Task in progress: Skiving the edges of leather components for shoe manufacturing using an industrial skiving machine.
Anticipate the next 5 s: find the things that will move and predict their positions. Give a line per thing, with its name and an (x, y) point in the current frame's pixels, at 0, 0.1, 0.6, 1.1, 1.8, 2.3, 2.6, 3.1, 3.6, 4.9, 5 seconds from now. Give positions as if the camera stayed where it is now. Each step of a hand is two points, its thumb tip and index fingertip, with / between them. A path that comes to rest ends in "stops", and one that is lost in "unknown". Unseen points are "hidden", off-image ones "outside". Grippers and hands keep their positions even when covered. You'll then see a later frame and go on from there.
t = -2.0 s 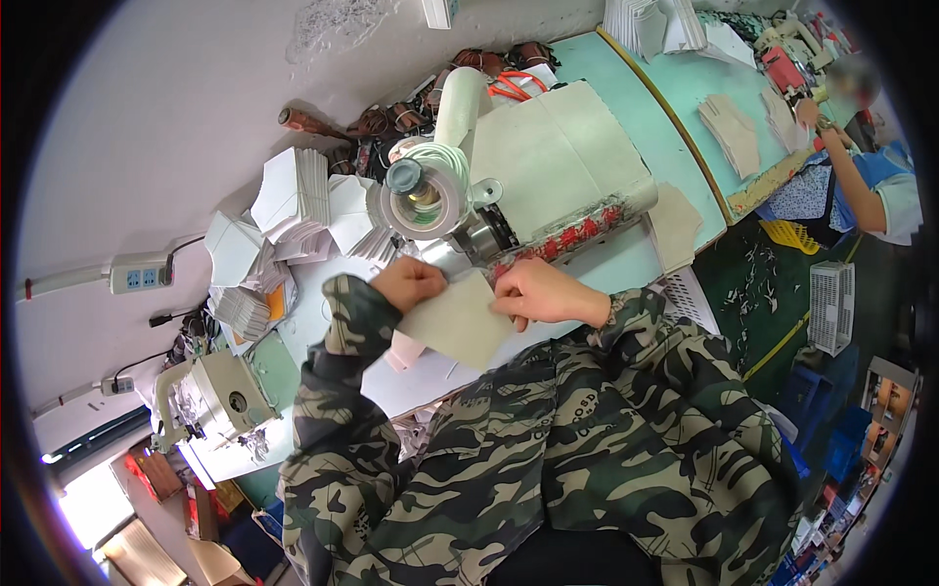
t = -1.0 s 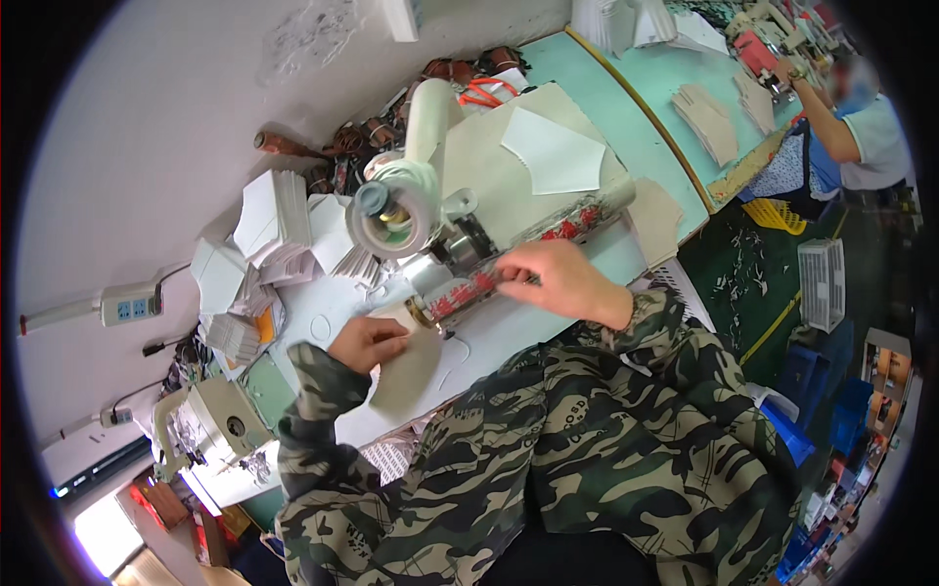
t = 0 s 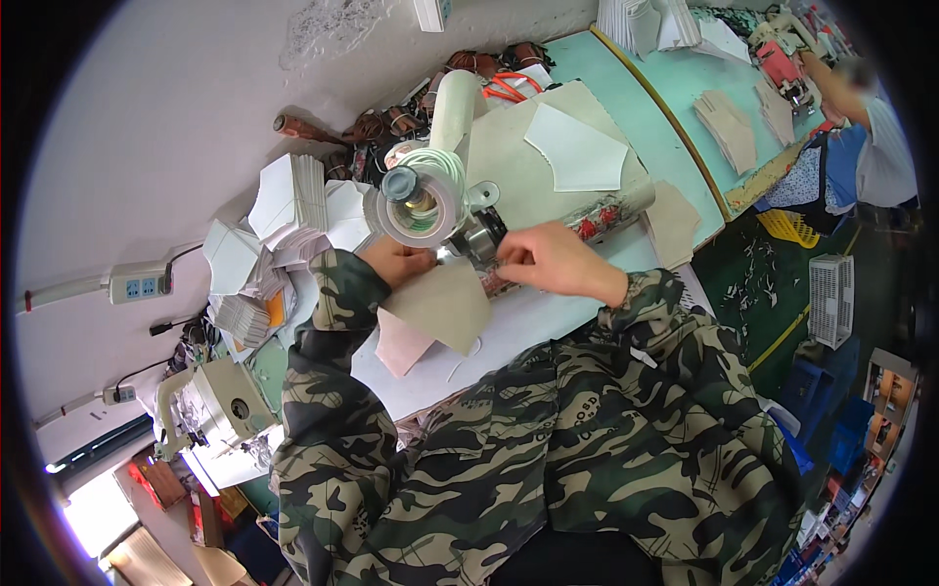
beige and white leather piece: (442, 305) (479, 287) (586, 151) (586, 151) (586, 151) (586, 151) (586, 151) (586, 151) hidden hidden hidden
beige and white leather piece: (401, 344) (401, 344) (418, 328) (465, 346) (494, 293) (477, 308) (456, 320) (527, 254) (585, 153) stops
beige and white leather piece: hidden hidden hidden (425, 351) (425, 351) (425, 351) (425, 351) (425, 351) (428, 342) (472, 316) (454, 305)
left hand: (429, 262)/(432, 263) (459, 246)/(458, 226) (402, 326)/(392, 309) (427, 312)/(424, 317) (463, 255)/(456, 260) (444, 280)/(456, 295) (440, 287)/(441, 292) (455, 259)/(453, 251) (414, 326)/(405, 319) (442, 289)/(438, 300) (425, 277)/(422, 287)
right hand: (507, 279)/(508, 265) (517, 253)/(509, 223) (540, 256)/(541, 236) (516, 272)/(516, 254) (503, 248)/(498, 224) (497, 268)/(504, 268) (491, 307)/(498, 306) (531, 228)/(514, 209) (507, 298)/(507, 279) (509, 305)/(515, 303) (508, 293)/(513, 290)

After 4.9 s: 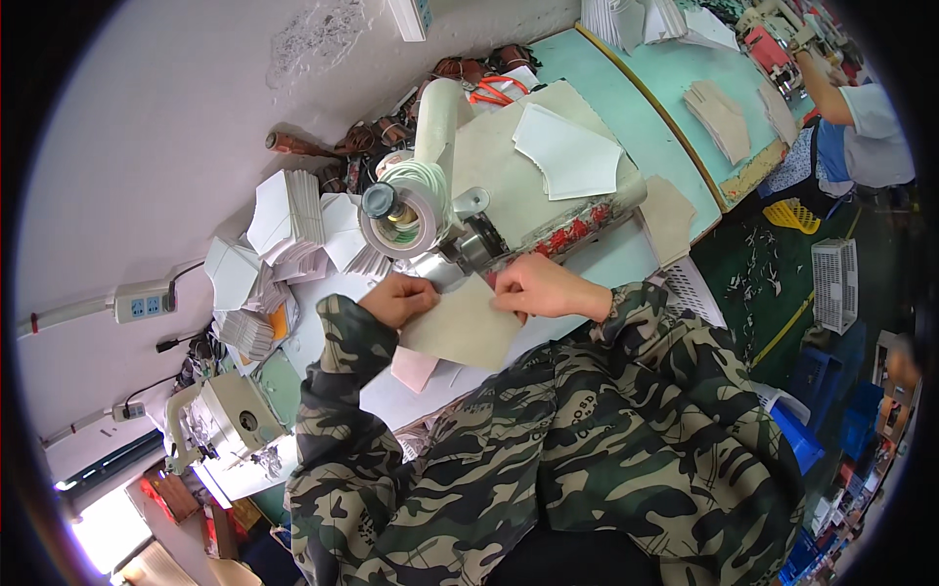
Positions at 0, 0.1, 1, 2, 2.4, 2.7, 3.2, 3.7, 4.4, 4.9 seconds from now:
beige and white leather piece: (462, 324) (445, 314) (569, 151) (569, 151) (569, 151) (569, 151) (569, 151) (569, 151) hidden hidden
beige and white leather piece: (412, 368) (412, 368) (423, 338) (406, 333) (456, 314) (505, 295) (450, 318) (504, 209) (573, 149) (573, 149)
beige and white leather piece: hidden hidden hidden hidden (411, 353) (411, 353) (411, 353) (411, 353) (436, 375) (508, 291)
left hand: (436, 297)/(433, 308) (419, 287)/(417, 297) (410, 327)/(403, 309) (388, 318)/(388, 316) (441, 276)/(439, 274) (433, 281)/(432, 277) (433, 293)/(431, 301) (402, 263)/(394, 256) (430, 341)/(430, 343) (445, 267)/(439, 280)
right hand: (503, 309)/(509, 308) (501, 298)/(506, 295) (506, 298)/(505, 281) (477, 209)/(481, 180) (507, 260)/(506, 239) (497, 276)/(498, 258) (501, 311)/(506, 302) (528, 215)/(508, 186) (510, 282)/(510, 264) (500, 259)/(496, 235)

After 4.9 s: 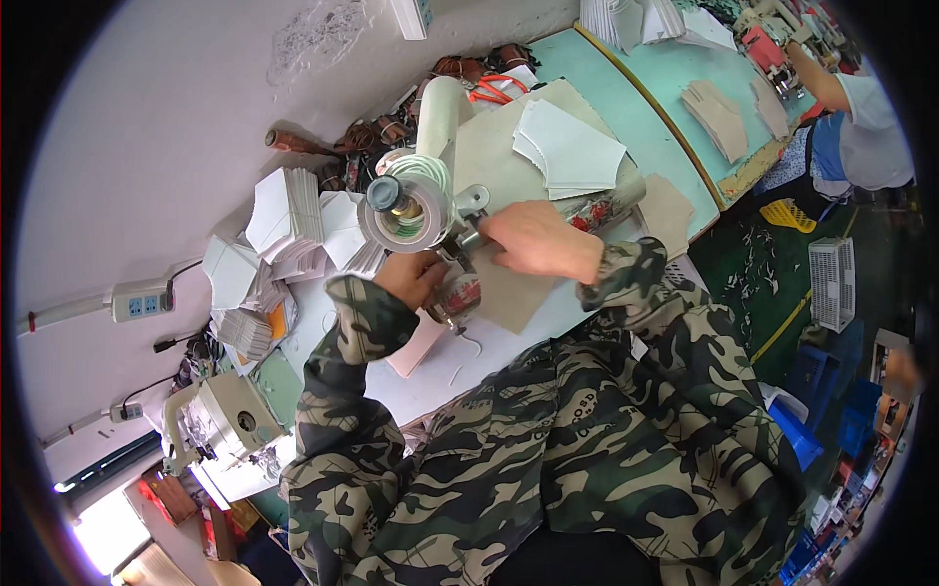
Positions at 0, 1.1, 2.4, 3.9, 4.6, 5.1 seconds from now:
beige and white leather piece: (509, 289) (514, 240) (561, 132) (572, 148) hidden hidden
beige and white leather piece: (415, 346) (415, 346) (418, 333) (464, 329) (569, 143) (571, 147)
left hand: (445, 266)/(438, 279) (450, 291)/(444, 307) (406, 320)/(397, 296) (441, 300)/(444, 307) (404, 326)/(396, 306) (406, 320)/(400, 307)
right hand: (500, 258)/(496, 233) (532, 237)/(536, 213) (595, 172)/(590, 150) (498, 309)/(508, 309) (568, 190)/(561, 170) (525, 280)/(520, 261)

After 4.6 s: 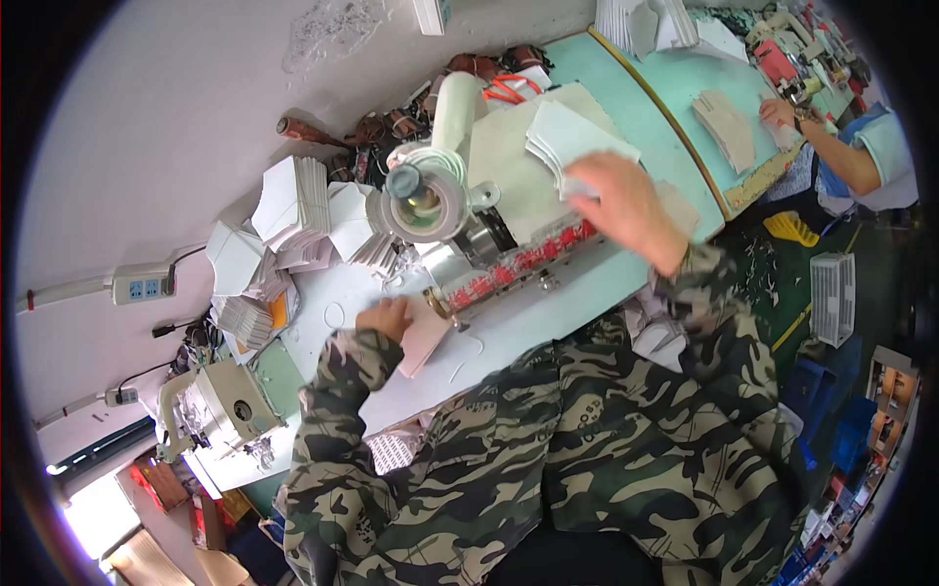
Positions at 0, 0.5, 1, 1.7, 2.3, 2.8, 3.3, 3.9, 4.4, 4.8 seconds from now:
beige and white leather piece: (421, 334) (408, 336) (450, 318) (455, 314) (562, 127) (581, 150) stops
beige and white leather piece: hidden hidden (405, 355) (405, 355) (405, 355) (422, 340) (415, 330) (450, 320) (512, 290) (448, 309)
left hand: (407, 321)/(400, 301) (410, 315)/(404, 302) (440, 276)/(436, 276) (435, 285)/(434, 291) (408, 277)/(397, 264) (400, 318)/(394, 304) (400, 316)/(380, 295) (441, 286)/(439, 290) (452, 275)/(446, 274) (437, 274)/(431, 285)
right hand: (579, 191)/(573, 171) (532, 280)/(528, 260) (514, 264)/(511, 244) (509, 313)/(518, 311) (569, 177)/(563, 149) (514, 297)/(512, 276) (548, 219)/(555, 185) (503, 263)/(499, 243) (507, 267)/(509, 258) (507, 283)/(510, 276)

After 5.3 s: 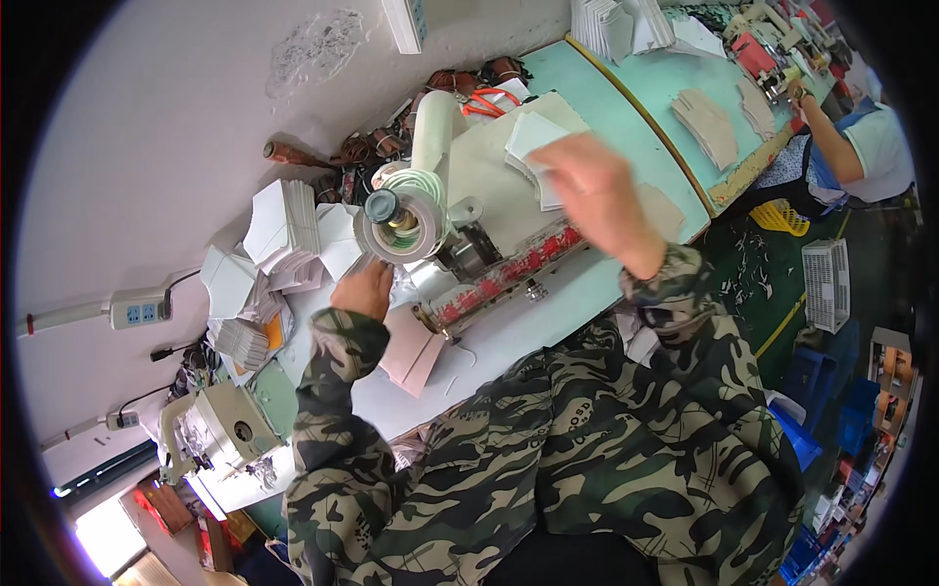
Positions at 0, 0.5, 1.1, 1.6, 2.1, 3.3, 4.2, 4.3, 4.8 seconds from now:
beige and white leather piece: (540, 148) (566, 160) (566, 160) (566, 160) hidden hidden hidden hidden hidden
beige and white leather piece: (408, 346) (438, 351) (501, 298) (431, 316) (549, 141) (573, 157) stops
beige and white leather piece: hidden hidden (412, 362) (412, 362) (412, 362) (413, 340) (417, 345) (409, 353) (477, 311)
left hand: (395, 273)/(382, 270) (414, 316)/(415, 326) (439, 284)/(441, 289) (414, 286)/(413, 294) (397, 327)/(390, 308) (393, 329)/(385, 323) (398, 327)/(396, 320) (405, 337)/(408, 333) (449, 275)/(446, 274)
right hand: (544, 186)/(539, 156) (516, 265)/(514, 242) (499, 273)/(498, 253) (494, 291)/(494, 280) (568, 173)/(563, 148) (508, 284)/(501, 268) (512, 299)/(508, 283) (516, 296)/(512, 279) (485, 261)/(479, 232)

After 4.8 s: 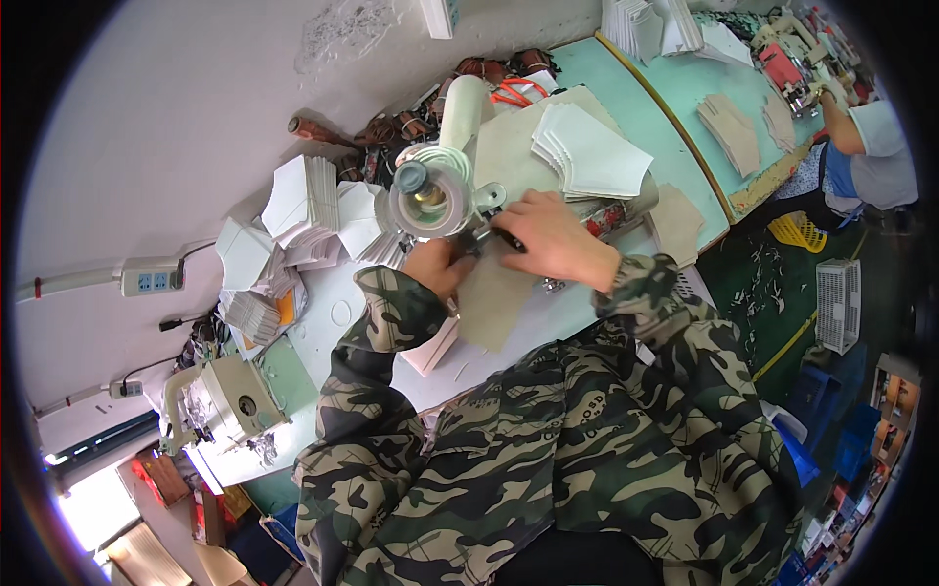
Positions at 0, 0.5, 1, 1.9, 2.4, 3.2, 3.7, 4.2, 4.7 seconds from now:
beige and white leather piece: (493, 299) (467, 318) (524, 236) (596, 153) (596, 153) hidden hidden hidden hidden
beige and white leather piece: (428, 346) (428, 346) (428, 346) (469, 306) (480, 319) (596, 149) stops
beige and white leather piece: hidden hidden hidden hidden hidden (430, 329) (442, 345) (513, 291) (451, 307)
left hand: (466, 261)/(463, 260) (445, 289)/(443, 299) (440, 250)/(438, 255) (446, 273)/(441, 275) (451, 306)/(457, 315) (422, 318)/(417, 296) (429, 301)/(432, 304) (462, 257)/(456, 269) (431, 270)/(430, 284)
right hand: (504, 249)/(499, 220) (509, 309)/(516, 310) (541, 230)/(529, 211) (517, 259)/(512, 234) (503, 287)/(505, 280) (585, 202)/(584, 181) (527, 275)/(527, 256) (502, 253)/(496, 223) (511, 291)/(512, 279)

